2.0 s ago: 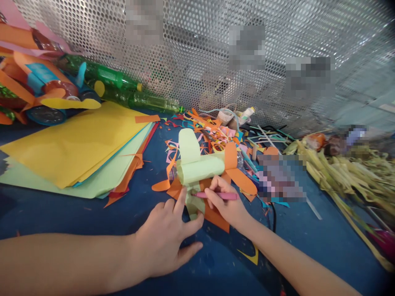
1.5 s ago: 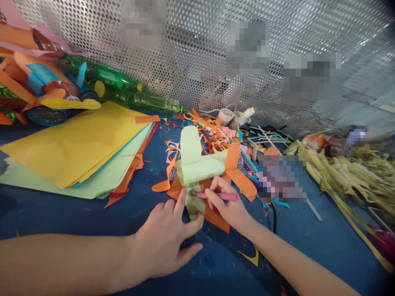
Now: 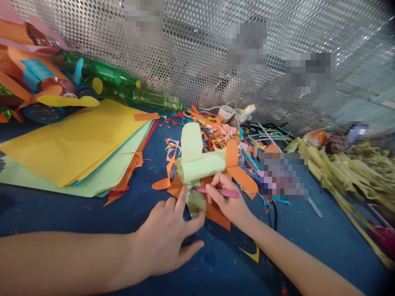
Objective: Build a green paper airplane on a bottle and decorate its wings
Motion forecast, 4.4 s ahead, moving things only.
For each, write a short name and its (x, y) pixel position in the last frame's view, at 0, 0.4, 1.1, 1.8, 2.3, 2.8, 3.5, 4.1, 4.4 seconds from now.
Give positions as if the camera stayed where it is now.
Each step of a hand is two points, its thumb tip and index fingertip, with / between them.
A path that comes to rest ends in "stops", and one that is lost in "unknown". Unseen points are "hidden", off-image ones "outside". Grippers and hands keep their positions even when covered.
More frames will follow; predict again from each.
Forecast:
left hand: (199, 241)/(204, 213) (201, 243)/(202, 217) (198, 236)/(204, 214) (193, 235)/(204, 215) (197, 235)/(205, 212) stops

